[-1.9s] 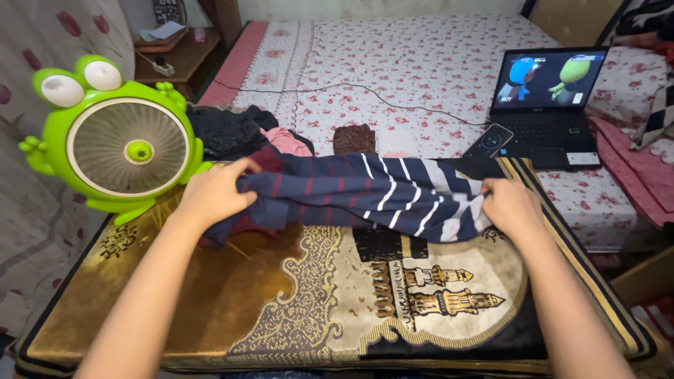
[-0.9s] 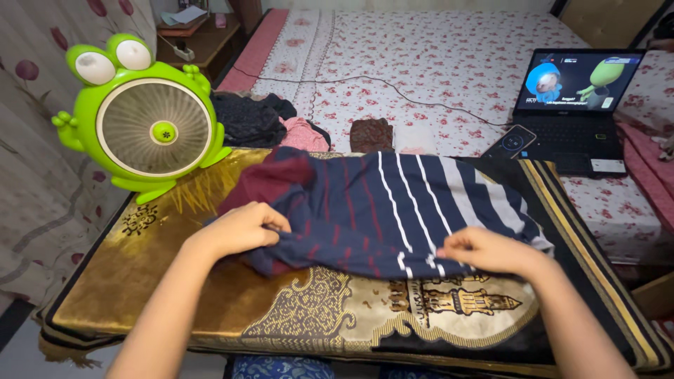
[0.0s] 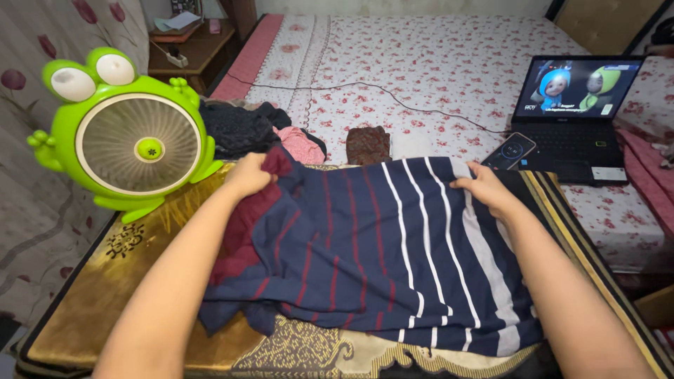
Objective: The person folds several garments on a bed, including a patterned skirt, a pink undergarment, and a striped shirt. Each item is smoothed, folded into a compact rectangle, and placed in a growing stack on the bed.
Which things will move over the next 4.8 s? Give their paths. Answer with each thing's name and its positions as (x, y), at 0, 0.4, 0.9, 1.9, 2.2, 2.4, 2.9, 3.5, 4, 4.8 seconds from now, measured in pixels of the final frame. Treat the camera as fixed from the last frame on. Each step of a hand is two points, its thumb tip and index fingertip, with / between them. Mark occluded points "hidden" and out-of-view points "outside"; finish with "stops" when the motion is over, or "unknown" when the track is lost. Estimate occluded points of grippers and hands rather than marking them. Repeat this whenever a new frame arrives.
navy striped shirt: (369, 255) (382, 238) (395, 241) (393, 246) (391, 247) (384, 248) (388, 250) (377, 252) (384, 241) (384, 235)
left hand: (276, 178)/(274, 168) (278, 162)/(252, 141) (258, 217)/(237, 225) (214, 216)/(205, 225) (224, 211)/(243, 224) (200, 214)/(236, 224) (221, 263)/(214, 229) (340, 323)/(331, 290) (260, 293)/(278, 276) (238, 260)/(243, 247)
right hand: (453, 185)/(452, 170) (464, 184)/(496, 154) (317, 285)/(303, 237) (285, 284)/(275, 240) (255, 270)/(254, 257) (253, 250)/(246, 248) (275, 344)/(257, 277) (409, 303)/(403, 279) (517, 303)/(502, 280) (530, 272)/(530, 267)

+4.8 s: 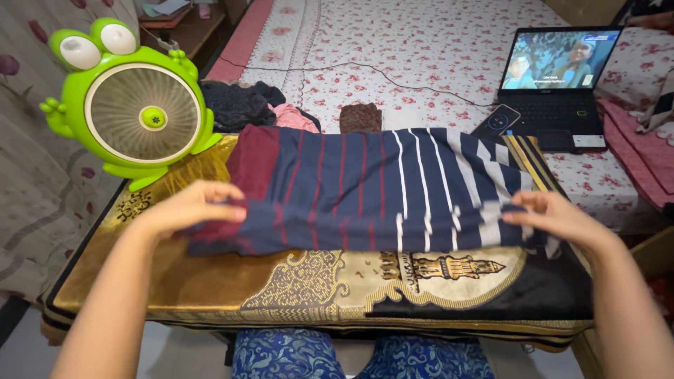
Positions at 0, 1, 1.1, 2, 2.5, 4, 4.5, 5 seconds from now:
navy striped shirt: (374, 193) (361, 187) (362, 187) (368, 185) (370, 187) (360, 190) (360, 192) (370, 190)
left hand: (240, 218)/(244, 208) (219, 192)/(226, 206) (223, 197)/(229, 203) (211, 203)/(203, 221) (215, 217)/(221, 200) (204, 208)/(207, 207) (210, 220)/(178, 189) (224, 175)/(197, 181)
right hand: (509, 221)/(510, 218) (492, 209)/(516, 185) (491, 218)/(509, 205) (517, 201)/(536, 194) (519, 208)/(533, 176) (509, 223)/(505, 204) (499, 216)/(503, 199) (309, 208)/(303, 190)

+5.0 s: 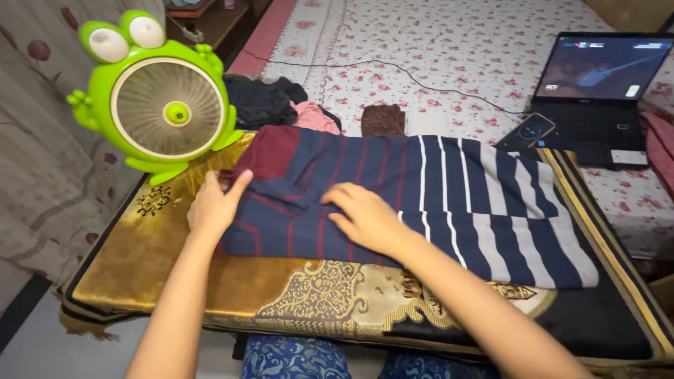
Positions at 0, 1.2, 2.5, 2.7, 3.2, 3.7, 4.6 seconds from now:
navy striped shirt: (395, 202) (382, 203) stops
left hand: (245, 178)/(217, 182) (202, 162)/(204, 165) (226, 202)/(209, 197) (223, 202)/(202, 187) (224, 202)/(232, 204) (207, 209)/(199, 209) (225, 218)/(205, 223)
right hand: (332, 220)/(327, 201) (290, 183)/(304, 167) (312, 173)/(320, 165) (311, 169)/(330, 162) (265, 220)/(265, 183) (381, 227)/(374, 199) (554, 235)/(577, 241)

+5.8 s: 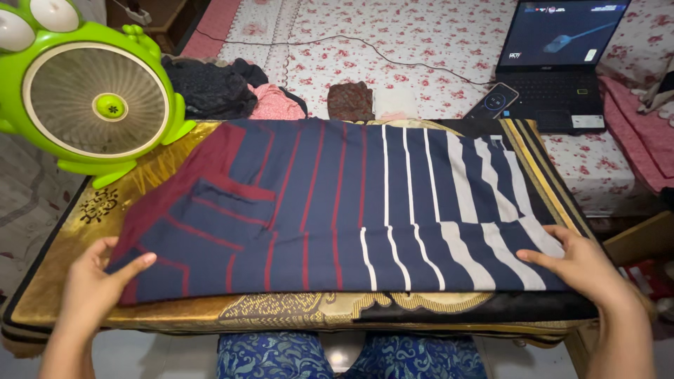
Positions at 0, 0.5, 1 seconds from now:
left hand: (149, 258)/(136, 245) (301, 245)/(294, 219) (315, 256)/(317, 220)
right hand: (519, 254)/(537, 233) (410, 250)/(420, 208) (473, 232)/(510, 205)

